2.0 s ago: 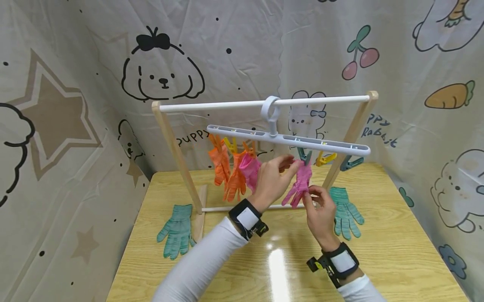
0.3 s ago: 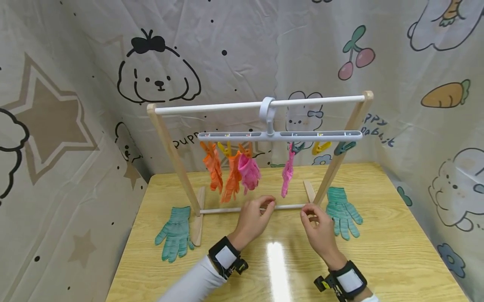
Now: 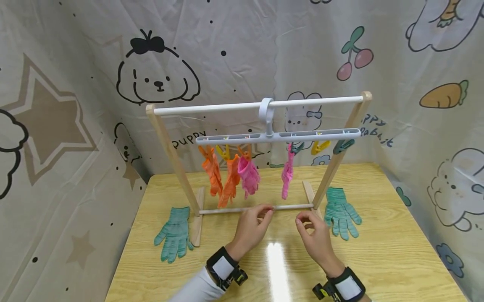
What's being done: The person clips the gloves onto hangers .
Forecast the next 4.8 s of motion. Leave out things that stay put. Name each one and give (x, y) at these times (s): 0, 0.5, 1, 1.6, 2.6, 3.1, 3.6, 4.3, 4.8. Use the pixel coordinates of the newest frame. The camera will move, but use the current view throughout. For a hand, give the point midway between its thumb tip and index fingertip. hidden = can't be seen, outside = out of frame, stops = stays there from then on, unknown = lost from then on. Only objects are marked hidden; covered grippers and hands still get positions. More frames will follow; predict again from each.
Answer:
left hand: (268, 207) (261, 212) (257, 216) (252, 217) (222, 212) (203, 214) (184, 215) (173, 218) (172, 221)
right hand: (289, 216) (285, 223) (282, 226) (281, 226) (270, 222) (261, 223) (249, 227) (238, 235) (236, 235)

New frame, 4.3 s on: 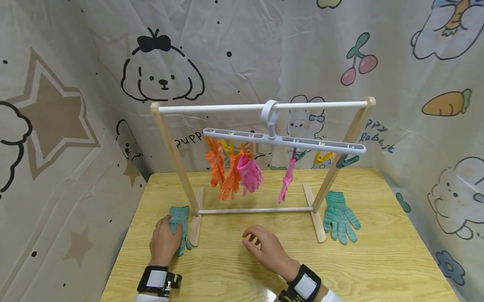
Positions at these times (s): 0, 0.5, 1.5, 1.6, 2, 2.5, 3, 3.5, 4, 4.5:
teal knit glove: (178, 229) (178, 229) (171, 224) (170, 225) (167, 225) (168, 223) (177, 223) (190, 221) (206, 222) (222, 224)
left hand: (173, 217) (171, 220) (163, 219) (163, 219) (159, 220) (159, 218) (167, 219) (179, 218) (196, 218) (212, 220)
right hand: (238, 235) (235, 236) (236, 233) (236, 232) (236, 228) (237, 224) (242, 221) (246, 221) (253, 220) (260, 220)

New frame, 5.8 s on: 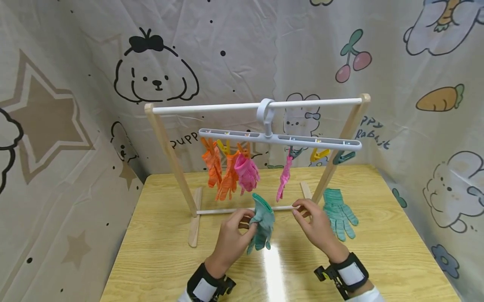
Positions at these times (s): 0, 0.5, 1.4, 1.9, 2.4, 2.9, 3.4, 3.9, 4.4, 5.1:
teal knit glove: (262, 221) (277, 223) (294, 215) (298, 213) (298, 214) (301, 213) (306, 199) (302, 185) (299, 181) (299, 180)
left hand: (251, 217) (265, 219) (282, 209) (285, 206) (285, 207) (288, 206) (290, 194) (286, 181) (285, 176) (287, 174)
right hand: (285, 206) (293, 199) (303, 177) (313, 162) (311, 153) (309, 150) (309, 150) (306, 151) (302, 153) (300, 156)

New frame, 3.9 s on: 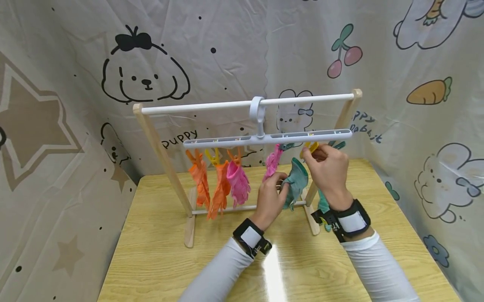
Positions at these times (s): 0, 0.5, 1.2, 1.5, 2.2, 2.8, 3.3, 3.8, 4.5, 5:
pale blue clip hanger with colored pegs: (266, 138) (264, 141) (260, 141) (257, 139) (254, 139) (252, 138) (254, 137) (255, 136) stops
left hand: (281, 178) (280, 174) (282, 171) (281, 171) (282, 176) (280, 178) (279, 180) (279, 184) (279, 193) (278, 202)
right hand: (300, 148) (296, 151) (294, 153) (293, 151) (291, 152) (288, 154) (289, 152) (290, 152) (295, 160) (297, 177)

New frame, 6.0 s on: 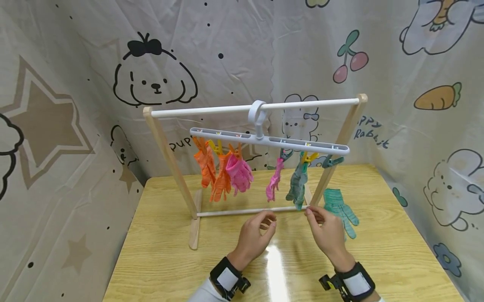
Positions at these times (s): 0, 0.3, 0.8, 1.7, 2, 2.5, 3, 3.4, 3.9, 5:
left hand: (270, 217) (269, 218) (272, 221) (285, 223) (289, 226) (294, 231) (296, 231) (296, 232) (298, 231) (295, 225)
right hand: (300, 206) (300, 210) (305, 212) (320, 213) (323, 209) (324, 199) (325, 203) (326, 205) (328, 206) (329, 205)

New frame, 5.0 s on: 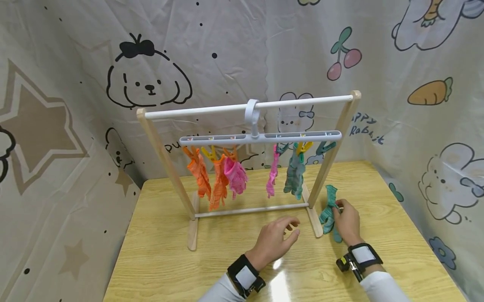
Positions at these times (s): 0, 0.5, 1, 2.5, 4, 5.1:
teal knit glove: (330, 213) (330, 214) (330, 213) (325, 204) (321, 208) (317, 209)
left hand: (292, 223) (289, 219) (288, 213) (315, 174) (319, 153) (322, 165)
right hand: (327, 203) (327, 203) (328, 205) (319, 198) stops

